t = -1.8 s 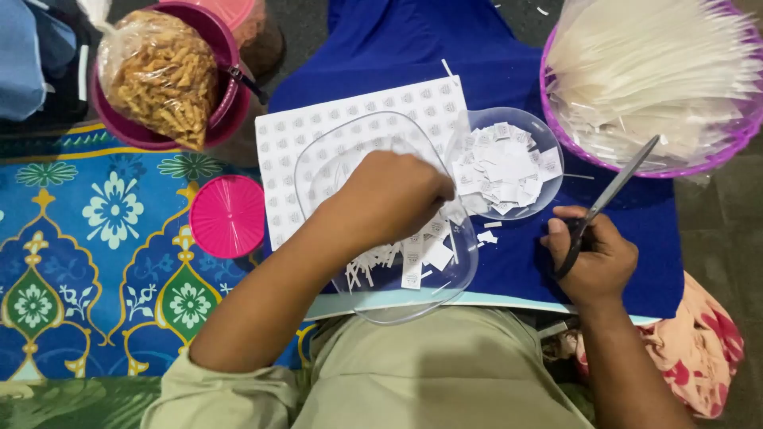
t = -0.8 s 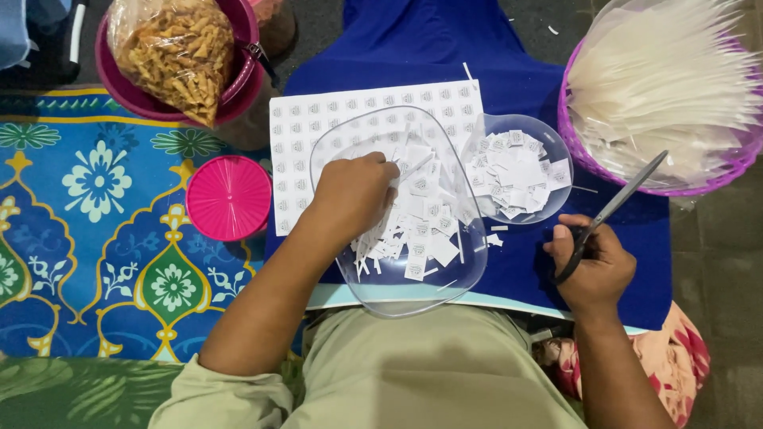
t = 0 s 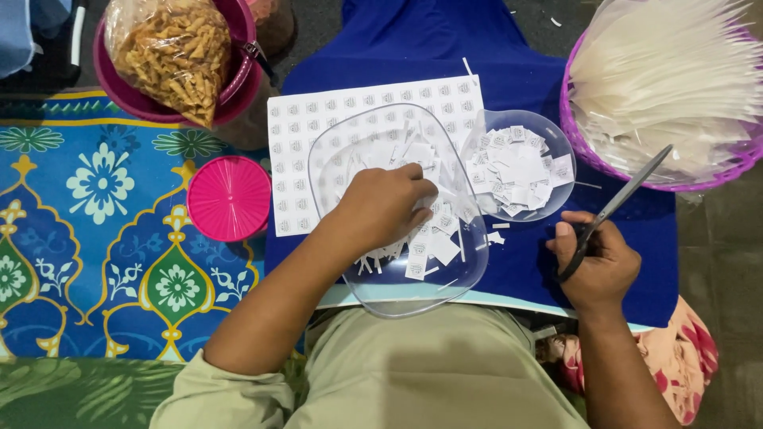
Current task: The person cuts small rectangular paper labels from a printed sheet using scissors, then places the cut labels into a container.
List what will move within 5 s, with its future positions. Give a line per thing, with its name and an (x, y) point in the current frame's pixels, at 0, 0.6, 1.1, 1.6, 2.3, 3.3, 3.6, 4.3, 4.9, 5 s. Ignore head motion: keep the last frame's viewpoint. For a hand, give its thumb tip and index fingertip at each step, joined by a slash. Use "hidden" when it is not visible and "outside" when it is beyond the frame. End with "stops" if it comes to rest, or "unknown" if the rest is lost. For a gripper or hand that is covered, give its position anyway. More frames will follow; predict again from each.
black-handled scissors: (603, 214) (608, 216) (605, 217) (584, 212) (564, 195) (567, 201) (564, 210) (489, 269) stops
long printed label strip: (421, 244) (426, 233) (430, 223) (448, 191) (443, 236) (438, 242) (413, 212) (417, 224) (432, 235) (432, 235)
left hand: (423, 212)/(426, 199) (426, 260)/(401, 230) (391, 244)/(394, 225) (390, 238)/(397, 220) (407, 231)/(408, 228) (418, 252)/(410, 242) (378, 227)/(370, 222) (383, 238)/(375, 233) (395, 249)/(389, 244) (394, 249)/(389, 245)
right hand: (560, 229)/(569, 218) (563, 227)/(574, 216) (562, 227)/(573, 216) (546, 228)/(559, 214) (497, 233)/(512, 206) (495, 249)/(511, 217) (506, 268)/(513, 235) (480, 348)/(469, 302) (475, 343)/(469, 303) (474, 342)/(470, 303)

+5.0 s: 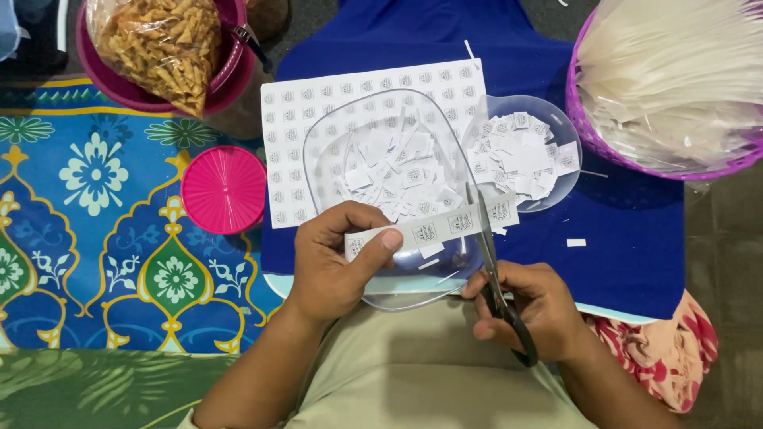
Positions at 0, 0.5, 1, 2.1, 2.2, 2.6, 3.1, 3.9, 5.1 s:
black-handled scissors: (490, 265) (484, 264) (476, 274) (459, 282) (458, 281) (464, 280) (460, 290) stops
long printed label strip: (432, 228) (426, 220) (403, 214) (413, 228) (412, 228) (397, 209) (410, 227) (420, 225) (400, 200)
left hand: (392, 242)/(386, 238) (390, 235)/(386, 235) (380, 224)/(376, 225) (397, 234)/(395, 231) (397, 234)/(395, 231) (389, 217)/(388, 215) (409, 230)/(406, 230) (407, 237)/(401, 227) (382, 216)/(372, 205)
right hand: (474, 337)/(469, 297) (465, 321)/(466, 299) (466, 320)/(460, 302) (449, 346)/(447, 317) (445, 344)/(448, 318) (460, 355)/(447, 312) (450, 359)/(445, 318) (450, 346)/(448, 313) (450, 353)/(448, 313)

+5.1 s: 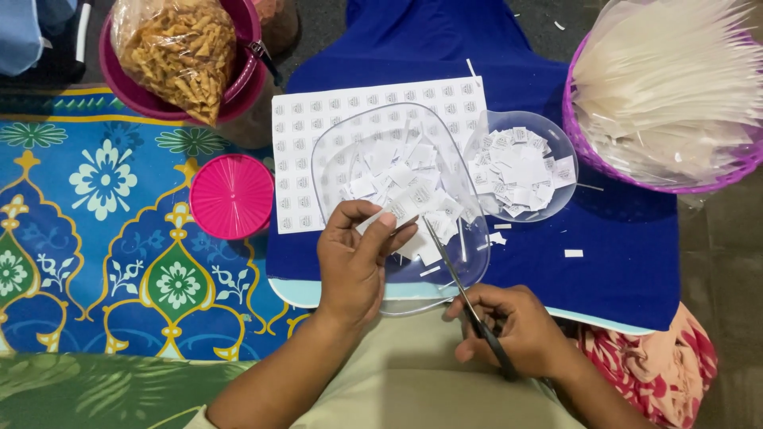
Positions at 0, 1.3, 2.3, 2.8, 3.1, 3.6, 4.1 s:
black-handled scissors: (461, 292) (468, 282) (463, 289) (462, 294) (499, 316) (526, 376) (514, 364)
long printed label strip: (403, 207) (410, 216) (428, 221) (431, 226) hidden hidden hidden
left hand: (386, 223)/(376, 212) (397, 231)/(409, 203) (409, 229)/(431, 204) (411, 234)/(431, 209) (378, 217)/(393, 196) (359, 168)/(378, 147) (375, 162)/(378, 148)
right hand: (451, 359)/(449, 320) (456, 341)/(456, 309) (456, 351)/(454, 317) (451, 347)/(453, 319) (470, 357)/(475, 309) (503, 423)/(504, 412) (493, 424)/(501, 401)

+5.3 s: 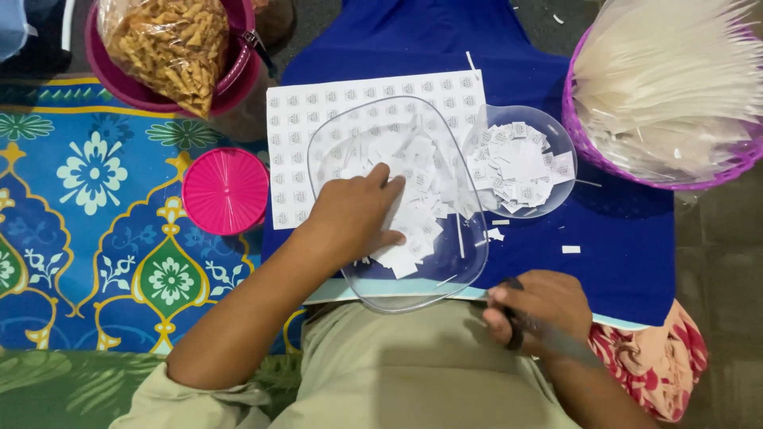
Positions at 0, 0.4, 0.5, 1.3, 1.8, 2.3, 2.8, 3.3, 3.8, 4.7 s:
black-handled scissors: (531, 324) (506, 269) (508, 265) (521, 253) (520, 250) (498, 216) (508, 191) (485, 217) (466, 280) (462, 278)
small printed label piece: hidden hidden hidden (402, 149) (409, 182) (443, 213) (451, 197) (433, 201) (425, 210) (423, 215)
left hand: (396, 240)/(394, 175) (365, 197)/(370, 150) (366, 193)/(374, 156) (368, 156)/(377, 157) (384, 184)/(388, 176) (414, 212)/(412, 201) (409, 206)/(408, 177) (425, 204)/(422, 205) (419, 211)/(411, 214) (419, 216)/(410, 220)
right hand: (483, 305)/(497, 295) (475, 271)/(484, 260) (477, 268)/(487, 258) (490, 257)/(499, 251) (490, 256)/(498, 250) (470, 233)/(474, 220) (475, 215)/(476, 214) (445, 267)/(453, 244) (450, 349)/(448, 305) (452, 343)/(449, 304)

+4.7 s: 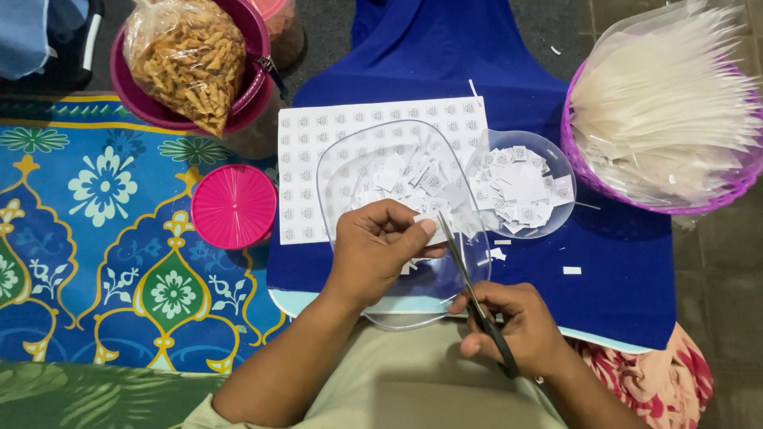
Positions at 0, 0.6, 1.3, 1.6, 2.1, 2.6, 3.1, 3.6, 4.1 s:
small printed label piece: (432, 229) (430, 232) (427, 233) (424, 229) (419, 216) (422, 212) (434, 220) (437, 234) (435, 238)
left hand: (428, 230)/(419, 233) (427, 234)/(418, 237) (424, 232)/(418, 238) (421, 229)/(414, 235) (420, 223)/(416, 221) (424, 225)/(417, 215) (428, 230)/(426, 227) (435, 240)/(430, 241) (430, 244)/(427, 244)
right hand: (459, 352)/(455, 315) (454, 349)/(452, 317) (446, 346)/(448, 323) (447, 340)/(447, 326) (458, 332)/(452, 320) (460, 336)/(455, 309) (459, 356)/(454, 318) (456, 360)/(453, 324) (455, 361)/(450, 331)

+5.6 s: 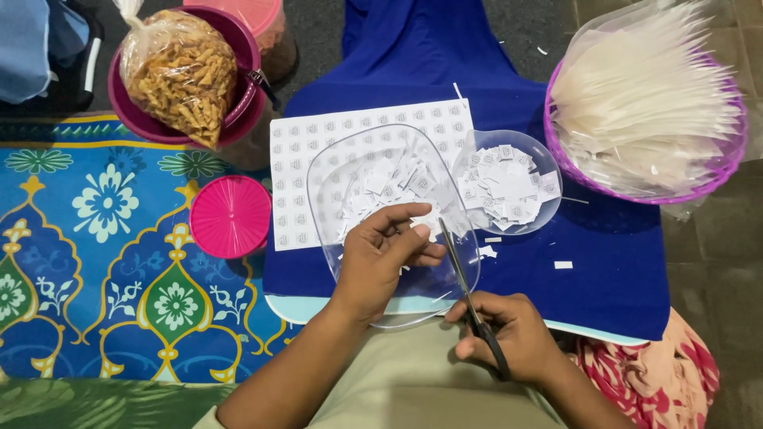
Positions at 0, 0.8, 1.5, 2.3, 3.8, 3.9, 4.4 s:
small printed label piece: (424, 225) (418, 241) (429, 223) (436, 233) (437, 232) (437, 232) (418, 228)
left hand: (422, 235)/(428, 210) (422, 251)/(429, 223) (422, 234)/(418, 223) (432, 244)/(426, 239) (434, 243)/(431, 238) (433, 243)/(430, 238) (413, 237)/(404, 220)
right hand: (451, 353)/(450, 325) (458, 345)/(456, 315) (455, 347)/(452, 315) (453, 354)/(452, 320) (451, 355)/(451, 322) (451, 353)/(451, 323) (463, 365)/(456, 328)

